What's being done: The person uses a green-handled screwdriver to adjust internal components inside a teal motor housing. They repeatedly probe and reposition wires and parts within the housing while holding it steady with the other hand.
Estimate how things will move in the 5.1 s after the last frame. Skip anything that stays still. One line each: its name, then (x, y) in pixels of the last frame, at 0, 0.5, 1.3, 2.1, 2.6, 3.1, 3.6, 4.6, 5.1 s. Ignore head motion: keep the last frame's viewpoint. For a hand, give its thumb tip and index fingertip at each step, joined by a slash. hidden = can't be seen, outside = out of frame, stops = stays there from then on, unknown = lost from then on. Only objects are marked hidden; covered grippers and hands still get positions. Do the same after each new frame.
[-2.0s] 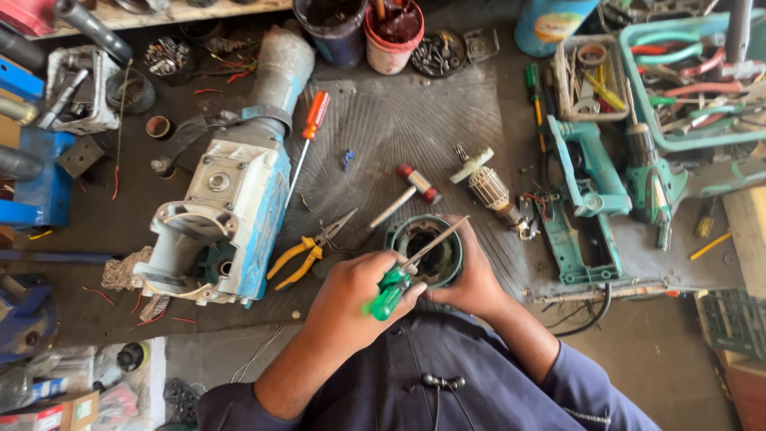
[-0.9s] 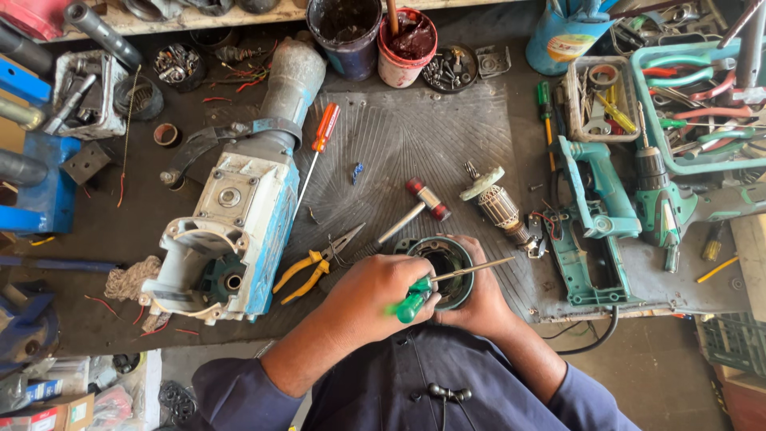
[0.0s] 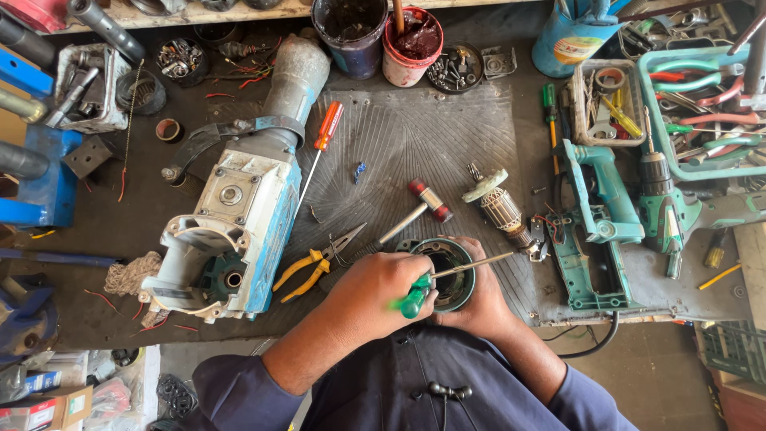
teal motor housing: (442, 274) (442, 273) (439, 274) (445, 310) (450, 292) (453, 304) (441, 296) (434, 292) (429, 276)
bright green screwdriver: (436, 275) (433, 273) (431, 274) (306, 314) (330, 330) (324, 333) (333, 340) (347, 327) (350, 327)
dark green screwdriver: (412, 303) (406, 305) (406, 303) (267, 309) (295, 334) (293, 331) (296, 348) (308, 343) (320, 345)
left hand: (435, 296)/(424, 284) (434, 295)/(420, 281) (429, 296)/(415, 283) (297, 317)/(295, 315) (315, 332)/(313, 332) (309, 333)/(308, 333) (299, 358)/(311, 344) (326, 344)/(305, 343) (332, 350)/(311, 347)
right hand: (427, 314)/(444, 242) (427, 314)/(445, 240) (426, 314)/(446, 241) (468, 345)/(411, 280) (478, 318)/(416, 267) (475, 336)/(414, 293) (468, 324)/(403, 279) (417, 339)/(457, 259) (428, 329)/(450, 245)

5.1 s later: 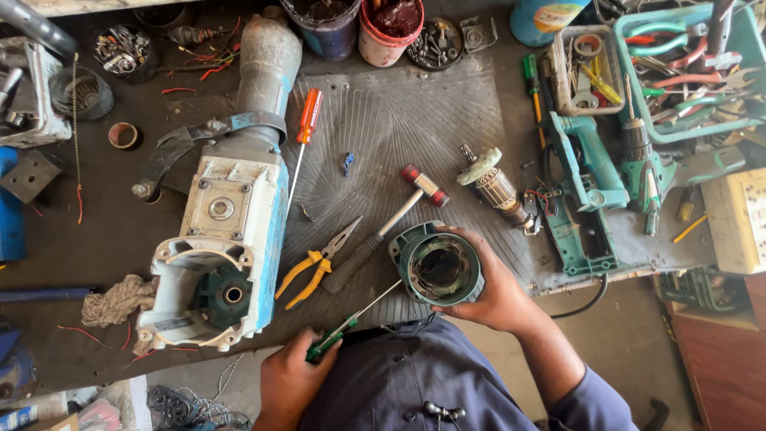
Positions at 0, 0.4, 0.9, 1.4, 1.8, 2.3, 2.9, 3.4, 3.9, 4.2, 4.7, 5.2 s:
bright green screwdriver: (353, 318) (353, 319) (351, 321) (354, 317) (354, 319) (355, 321) (357, 325) (365, 306) (394, 286) (386, 292) hidden hidden
dark green screwdriver: (326, 341) (320, 346) (490, 282) (493, 285) (479, 286) (463, 282) (462, 275) (466, 278) (507, 256) (477, 260) (444, 237) (485, 252)
left hand: (338, 344)/(316, 344) (325, 348)/(319, 337) (341, 339)/(336, 316) (356, 331)/(344, 312) (353, 335)/(344, 316) (354, 336)/(346, 317) (354, 340)/(355, 322) (367, 326)/(363, 299) (396, 299)/(384, 287) (389, 303)/(378, 292) (417, 312)/(404, 305) (407, 286)/(394, 275)
right hand: (436, 314)/(449, 229) (422, 358)/(434, 338) (481, 328)/(485, 314) (504, 322)/(510, 299) (489, 317)/(487, 289) (463, 299)/(453, 272) (462, 291)/(457, 264) (466, 292)/(462, 265) (475, 277)/(486, 235) (462, 261)/(454, 237) (435, 252)/(413, 238) (452, 261)/(445, 231)

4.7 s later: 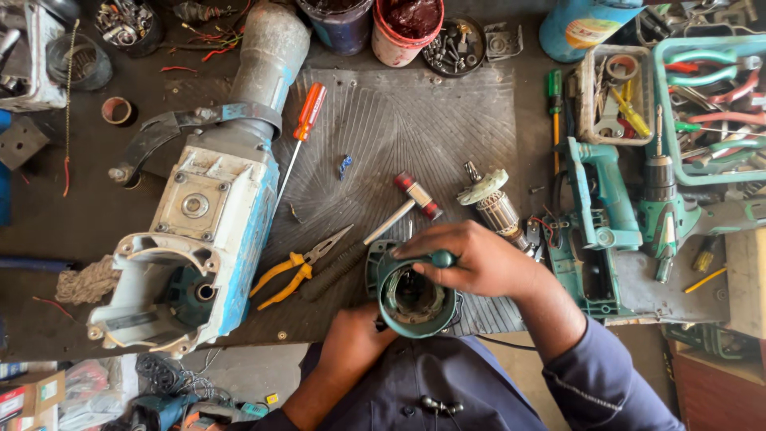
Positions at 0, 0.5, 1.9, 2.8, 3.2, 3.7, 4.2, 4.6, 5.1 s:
teal motor housing: (413, 292) (411, 283) (409, 269) stops
dark green screwdriver: (433, 259) (475, 280) (505, 251) (489, 290) (449, 293) (442, 303) (454, 287) (440, 279) (432, 284)
orange-handled screwdriver: (299, 139) (299, 139) (314, 97) (359, 143) (293, 347) (389, 323) (398, 282) (396, 257) (388, 289)
left hand: (401, 327)/(389, 317) (385, 309)/(374, 295) (330, 121)/(324, 123) (357, 182)/(346, 162) (350, 324)/(360, 306) (397, 323)/(398, 284) (396, 287)/(397, 270) (400, 278)/(399, 260) (395, 296)/(394, 270)
right hand: (421, 274)/(401, 256) (439, 285)/(437, 252) (487, 256)/(484, 237) (483, 306)/(498, 282) (437, 296)/(446, 281) (428, 298)/(425, 285) (435, 287)/(438, 277) (425, 288)/(432, 262) (421, 289)/(419, 266)

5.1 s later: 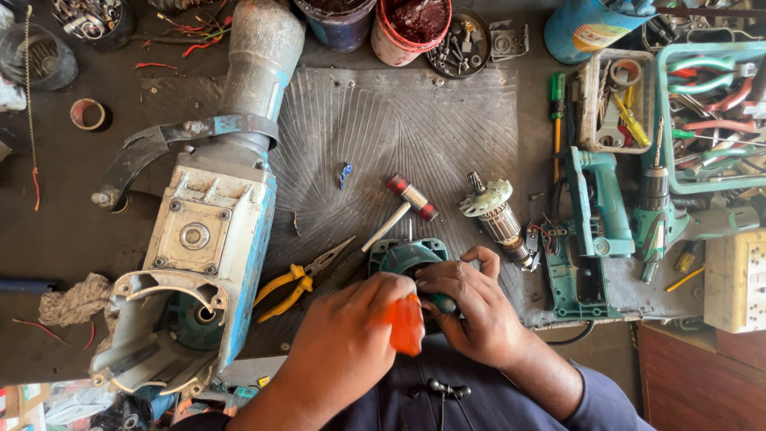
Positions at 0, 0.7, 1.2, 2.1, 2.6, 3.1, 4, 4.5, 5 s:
dark green screwdriver: (438, 300) (436, 294) (431, 294) (530, 281) (476, 346) (543, 396) (585, 344) (520, 345) (503, 377)
orange-handled screwdriver: (403, 321) (397, 322) (398, 337) (301, 302) (299, 321) outside (520, 337) (448, 377) (419, 393)
left hand: (404, 316)/(404, 292) (405, 318)/(403, 295) (404, 334)/(403, 299) (333, 304)/(332, 294) (336, 321)/(335, 311) outside (218, 401)/(234, 390) outside/(325, 422) outside/(312, 428)
right hand: (427, 303)/(427, 284) (427, 301)/(436, 283) (424, 300)/(427, 282) (534, 285)/(536, 257) (437, 357)/(439, 306) outside/(473, 368) (545, 357)/(529, 326) (489, 365)/(469, 337) (467, 386)/(449, 363)

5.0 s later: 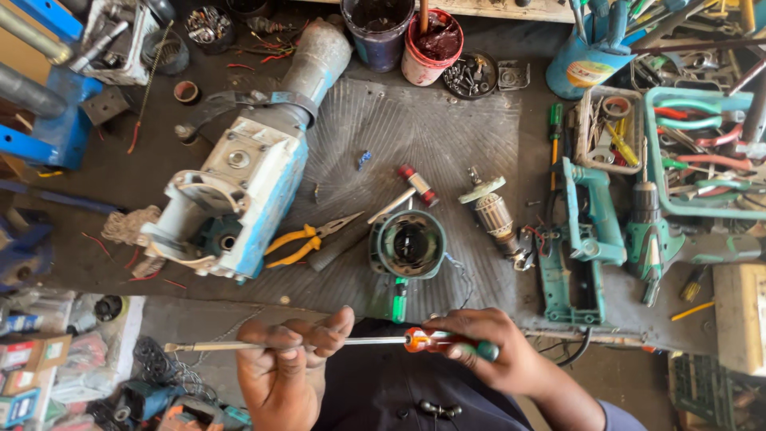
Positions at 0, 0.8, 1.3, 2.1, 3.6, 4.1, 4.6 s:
dark green screwdriver: (481, 348) (398, 414) (389, 387) (342, 399) (438, 275) (442, 275) (445, 259)
orange-handled screwdriver: (395, 340) (313, 395) (339, 331) (298, 375) (380, 270) (394, 253) (403, 224)
left hand: (293, 346)/(292, 339) (251, 387)/(247, 398) (231, 285)/(215, 263) (283, 373)/(277, 369) (402, 280)/(393, 238) (406, 266)/(402, 225) (421, 242)/(409, 212)
right hand: (445, 354)/(430, 327) (364, 410)/(354, 392) (366, 375)/(368, 339) (318, 394)/(314, 361) (425, 276)/(433, 259) (432, 279)/(433, 256) (434, 269)/(434, 242)

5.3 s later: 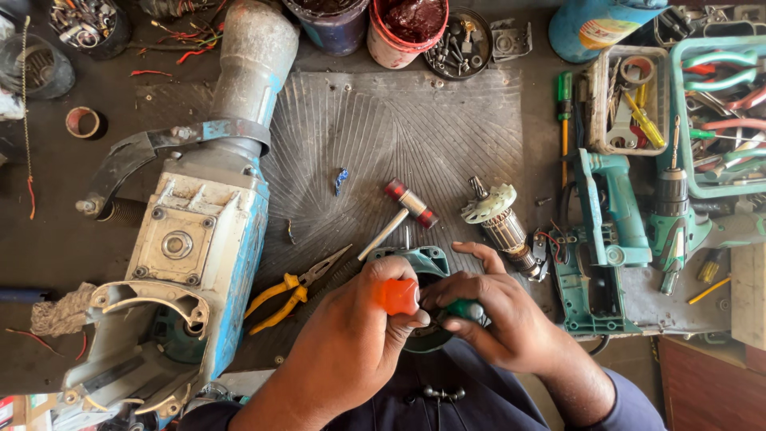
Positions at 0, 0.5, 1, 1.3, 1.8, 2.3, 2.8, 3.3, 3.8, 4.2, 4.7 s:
dark green screwdriver: (460, 310) (454, 312) (451, 318) (449, 312) (438, 309) (444, 314) (449, 313) (466, 308) (464, 318) stops
orange-handled screwdriver: (397, 297) (396, 288) (404, 275) (404, 265) (398, 254) (383, 260) (389, 265) (394, 265) (392, 267) (399, 270) (400, 268)
left hand: (422, 311)/(408, 279) (419, 306)/(405, 274) (427, 300)/(412, 260) (427, 293)/(409, 251) (422, 285)/(409, 255) (411, 288)/(398, 259) (416, 292)/(402, 262) (421, 296)/(400, 249) stops
right hand: (443, 325)/(445, 301) (433, 335)/(438, 301) (435, 339)/(437, 306) (434, 332)/(434, 300) (427, 329)/(426, 293) (430, 335)/(430, 301) (433, 326)/(430, 289) (443, 314)/(452, 300) (440, 321)/(456, 307) (444, 317)/(458, 310) (437, 316)/(454, 314)

